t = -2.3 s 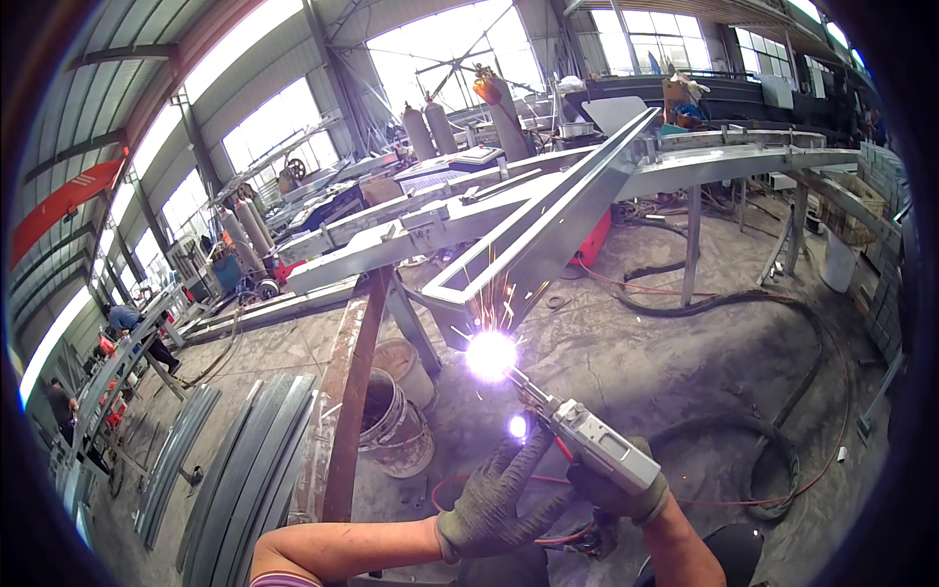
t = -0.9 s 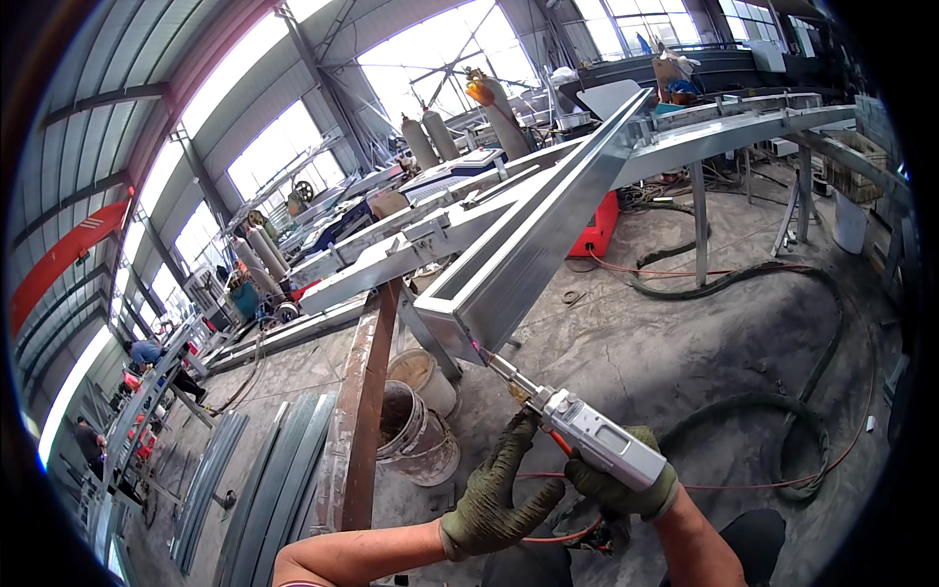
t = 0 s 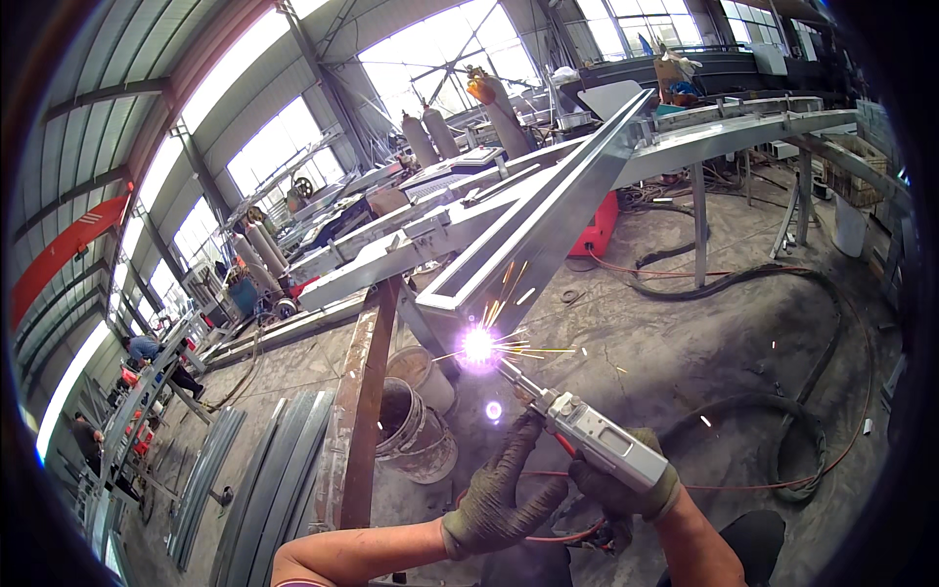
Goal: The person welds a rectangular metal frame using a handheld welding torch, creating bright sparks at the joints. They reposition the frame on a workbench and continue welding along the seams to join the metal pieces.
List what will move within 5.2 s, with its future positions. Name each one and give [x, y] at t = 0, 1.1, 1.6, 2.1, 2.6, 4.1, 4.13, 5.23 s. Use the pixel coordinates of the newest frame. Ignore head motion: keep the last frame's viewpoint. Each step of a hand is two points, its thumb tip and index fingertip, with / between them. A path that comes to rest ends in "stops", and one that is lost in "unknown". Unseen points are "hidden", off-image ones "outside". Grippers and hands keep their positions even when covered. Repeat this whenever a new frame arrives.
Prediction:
silver handheld laser welding torch: [590, 433] [594, 437] [596, 439] [585, 436] [623, 376] [592, 400] [593, 399] [584, 404]
left hand: [562, 487]/[534, 414] [568, 491]/[539, 417] [567, 493]/[539, 420] [562, 485]/[548, 432] [380, 427]/[346, 391] [362, 443]/[315, 433] stops
right hand: [574, 478]/[574, 456] [580, 479]/[582, 465] [581, 480]/[581, 463] [574, 475]/[580, 459] [598, 415]/[601, 401] [583, 441]/[581, 426] [583, 440]/[581, 426] [573, 442]/[575, 436]

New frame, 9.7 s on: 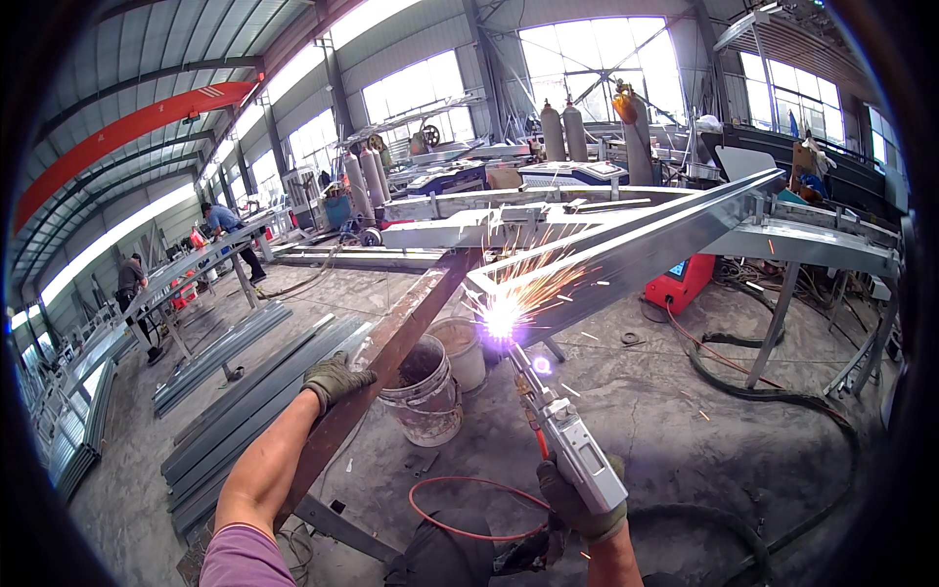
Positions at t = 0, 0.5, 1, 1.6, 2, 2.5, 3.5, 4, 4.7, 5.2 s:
silver handheld laser welding torch: [572, 442] [574, 443] [574, 444] [575, 446] [575, 448] [574, 449] [575, 452] [571, 453] [552, 454] [566, 456]
right hand: [544, 468]/[548, 461] [545, 469]/[549, 464] [547, 473]/[550, 464] [547, 475]/[549, 470] [547, 475]/[550, 468] [546, 476]/[550, 472] [548, 478]/[550, 477] [546, 479]/[547, 477] [528, 485]/[534, 478] [540, 486]/[547, 476]

